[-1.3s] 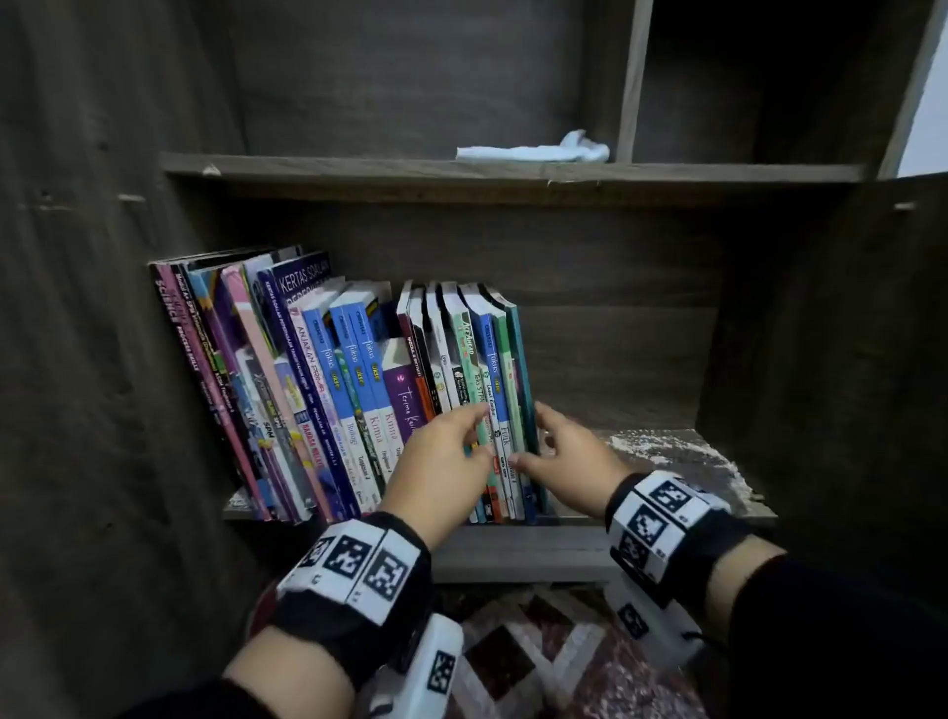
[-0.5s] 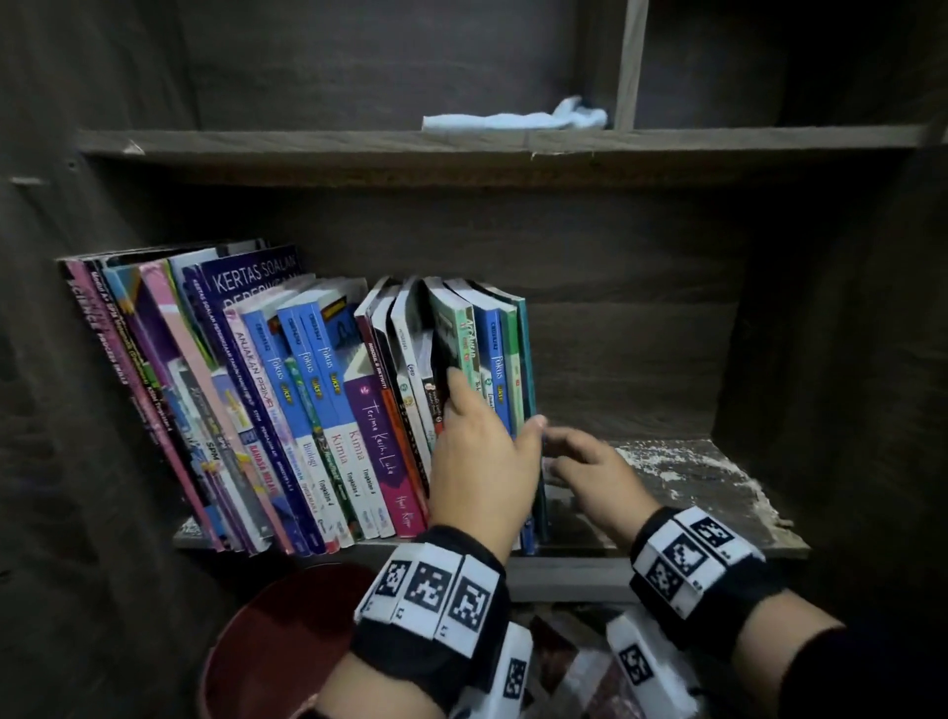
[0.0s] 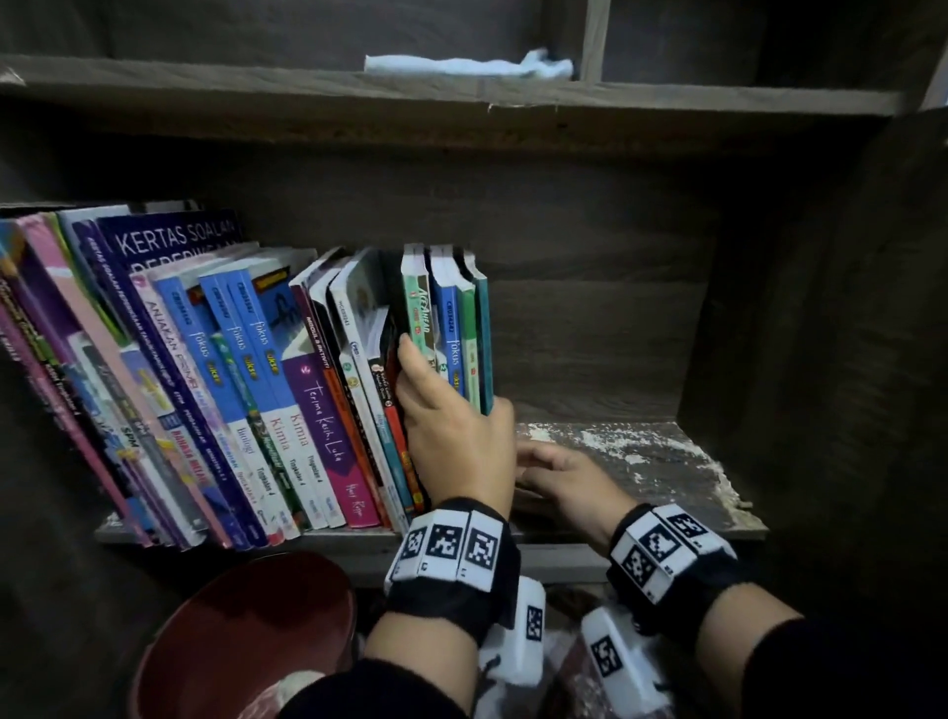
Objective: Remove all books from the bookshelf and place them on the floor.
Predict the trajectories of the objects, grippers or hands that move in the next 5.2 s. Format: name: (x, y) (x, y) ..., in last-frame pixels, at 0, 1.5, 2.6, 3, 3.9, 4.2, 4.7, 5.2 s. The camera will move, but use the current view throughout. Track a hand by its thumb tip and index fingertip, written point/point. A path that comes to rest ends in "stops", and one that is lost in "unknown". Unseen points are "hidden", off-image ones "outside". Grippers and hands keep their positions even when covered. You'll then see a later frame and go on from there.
book stack with teal Pendidikan Islam cover: (452, 378) outside outside outside outside outside outside hidden
book stack with red Cerita Hantu cover: (355, 400) (355, 400) (355, 400) (355, 400) (376, 371) (380, 386) (348, 482) outside
left hand: (495, 396)/(403, 333) outside (381, 568)/(374, 538) (322, 443)/(289, 390) (421, 400)/(293, 348) (416, 422)/(283, 366) (314, 566)/(282, 480) outside/(489, 675)
right hand: (516, 480)/(496, 457) outside (461, 577)/(459, 542) (383, 448)/(398, 396) (430, 463)/(422, 431) (431, 448)/(436, 407) (439, 525)/(464, 425) outside/(633, 652)

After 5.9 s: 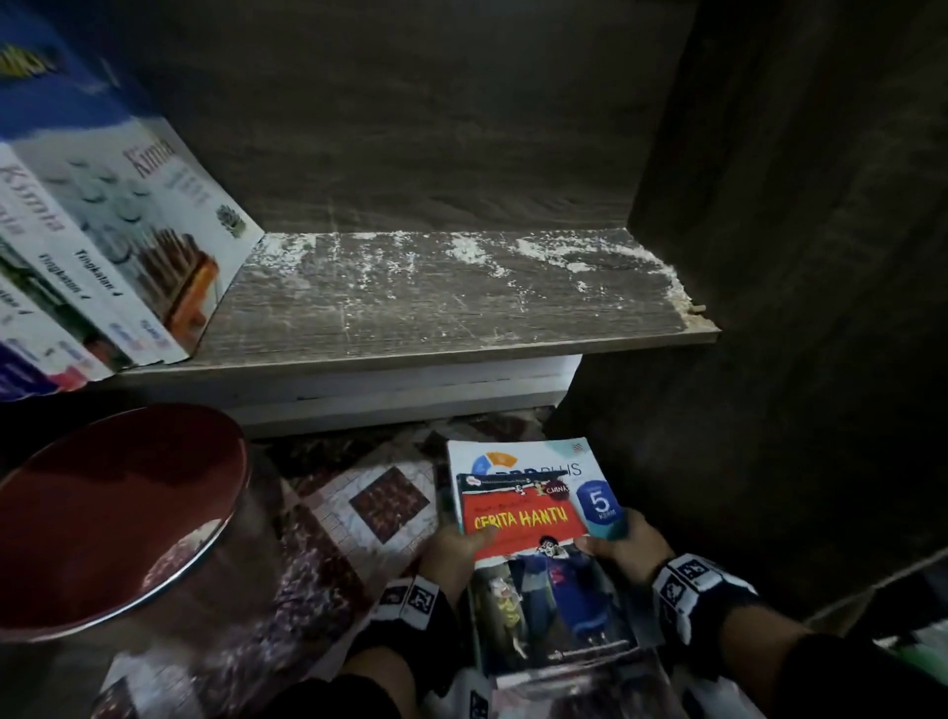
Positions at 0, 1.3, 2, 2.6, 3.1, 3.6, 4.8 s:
book stack with red Cerita Hantu cover: (545, 551) (400, 670) stops
book stack with blue Fokus Kimia cover: (96, 237) (96, 237) (96, 237) (89, 103) outside (5, 274) (356, 623)
left hand: (511, 527)/(506, 527) outside outside (117, 81)/outside outside outside (296, 565)/(285, 532)
right hand: (574, 546)/(599, 518) outside (71, 296)/(47, 154) (202, 310)/(155, 225) (159, 290)/(189, 189) (7, 373)/(149, 220) (349, 626)/(389, 630)

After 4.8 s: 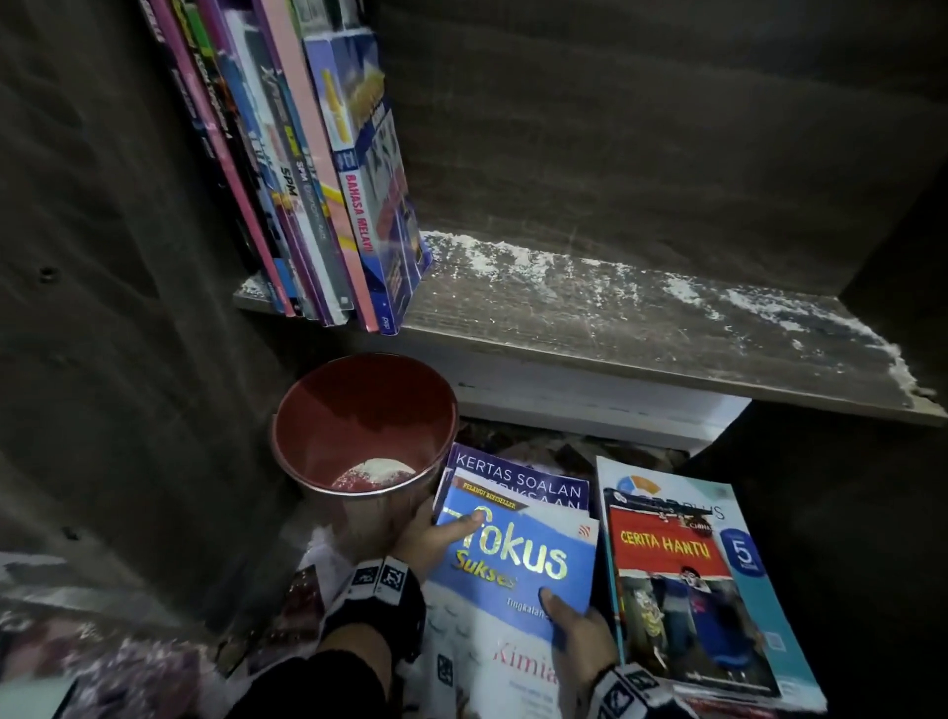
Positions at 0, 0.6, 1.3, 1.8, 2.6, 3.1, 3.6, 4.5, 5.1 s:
book stack with blue Fokus Kimia cover: (507, 586) (506, 593) (508, 550) (508, 550) (508, 550) (508, 550) (508, 550) hidden hidden
book stack with Pantas Bahasa Melayu cover: (348, 170) (348, 170) (348, 170) (348, 170) (345, 114) (404, 95) (335, 136) (534, 595) (525, 589)
left hand: (485, 517)/(471, 490) (486, 575)/(485, 560) (284, 187)/(273, 122) (318, 168)/(258, 86) (306, 46)/outside (458, 125)/outside (356, 207)/(228, 146) (466, 606)/(469, 532) (478, 593)/(445, 530)
right hand: (519, 582)/(534, 602) (536, 585)/(550, 567) (418, 280)/(410, 224) (388, 176)/(376, 118) (398, 195)/(375, 137) (427, 231)/(414, 185) (416, 278)/(450, 196) (549, 678)/(603, 621) (537, 669)/(543, 646)

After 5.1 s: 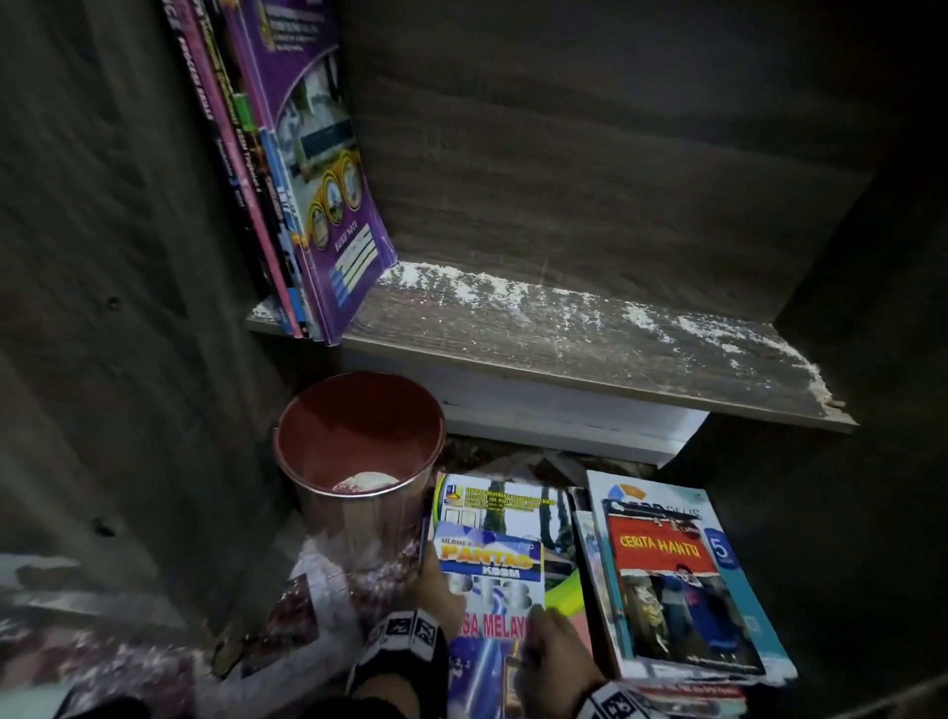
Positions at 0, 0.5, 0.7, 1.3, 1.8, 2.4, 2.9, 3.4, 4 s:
book stack with Pantas Bahasa Melayu cover: (504, 586) (476, 510) stops
book stack with purple Buku Nota cover: (304, 170) (304, 170) (291, 153) (294, 141) (301, 229) (574, 555) (577, 605) (545, 585) (555, 589)
left hand: (461, 593)/(431, 536) (347, 394)/(349, 372) (292, 227)/(197, 202) (312, 207)/(257, 181) (310, 320)/(260, 264) (493, 574)/(499, 506) (516, 603)/(502, 549) (453, 531)/(475, 560) (458, 540)/(448, 554)
right hand: (514, 655)/(520, 638) (477, 503)/(479, 466) (404, 347)/(407, 312) (331, 214)/(341, 187) (404, 309)/(452, 198) (633, 633)/(604, 557) (600, 618)/(609, 592) (567, 575)/(593, 572) (574, 603)/(598, 599)

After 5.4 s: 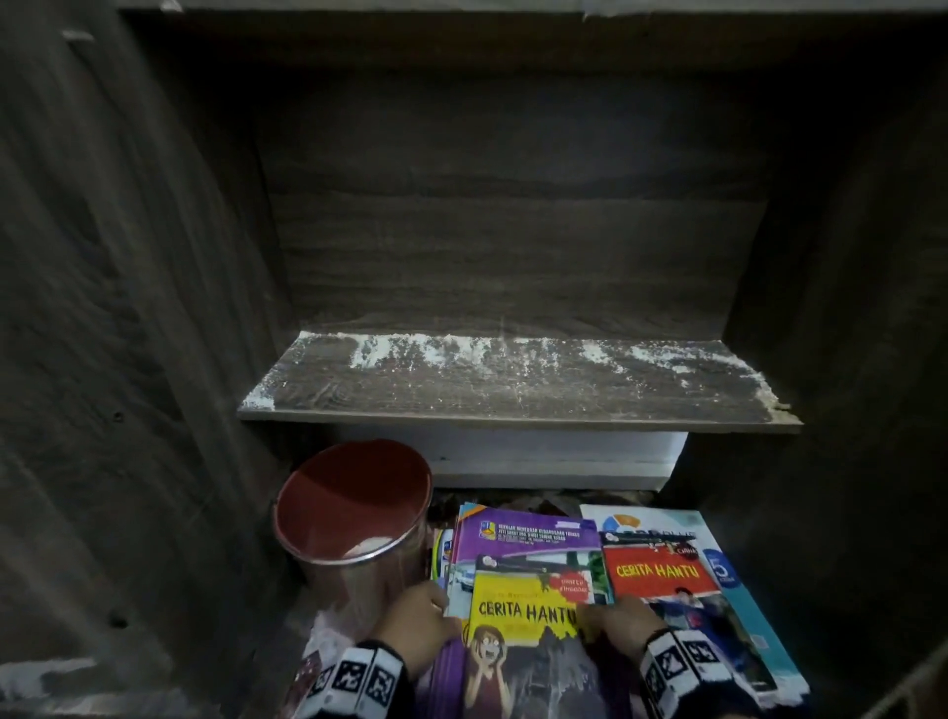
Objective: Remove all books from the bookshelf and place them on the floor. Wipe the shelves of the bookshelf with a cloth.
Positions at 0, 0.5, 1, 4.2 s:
yellow Cerita Hantu book: (530, 645) hidden hidden (532, 598)
left hand: (455, 628)/(446, 619) (390, 432)/(380, 438) (339, 473)/(336, 459) unknown
right hand: (573, 607)/(580, 623) (578, 48)/(555, 46) (535, 11)/outside unknown

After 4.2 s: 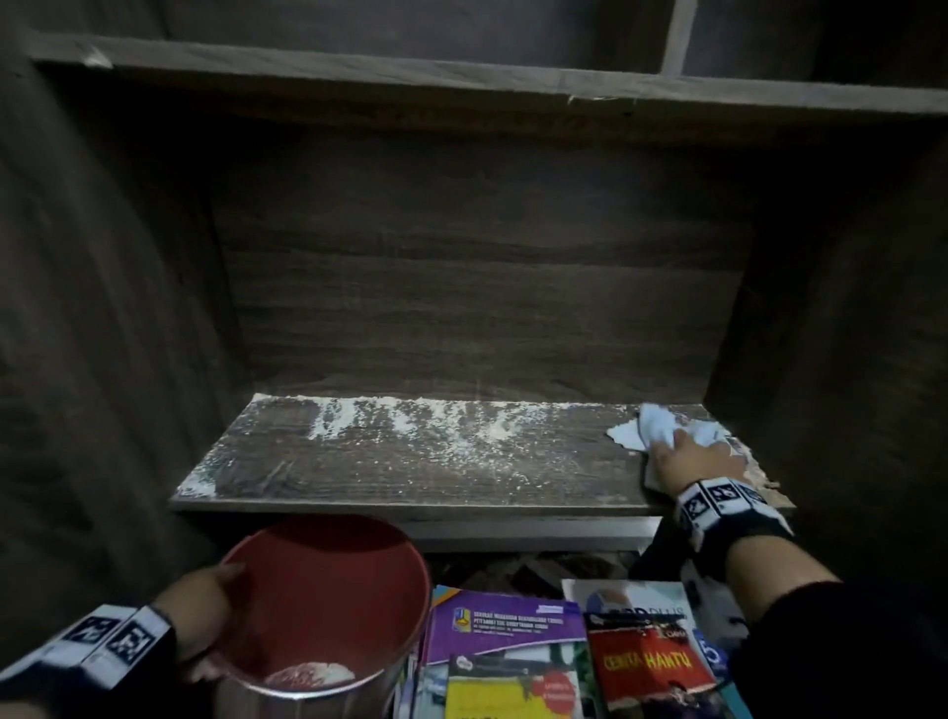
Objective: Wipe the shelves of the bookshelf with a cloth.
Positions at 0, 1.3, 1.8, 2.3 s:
pale blue cloth: hidden (310, 496) (646, 438) (609, 387)
metal bin with red interior: hidden (319, 611) (327, 610) (352, 606)

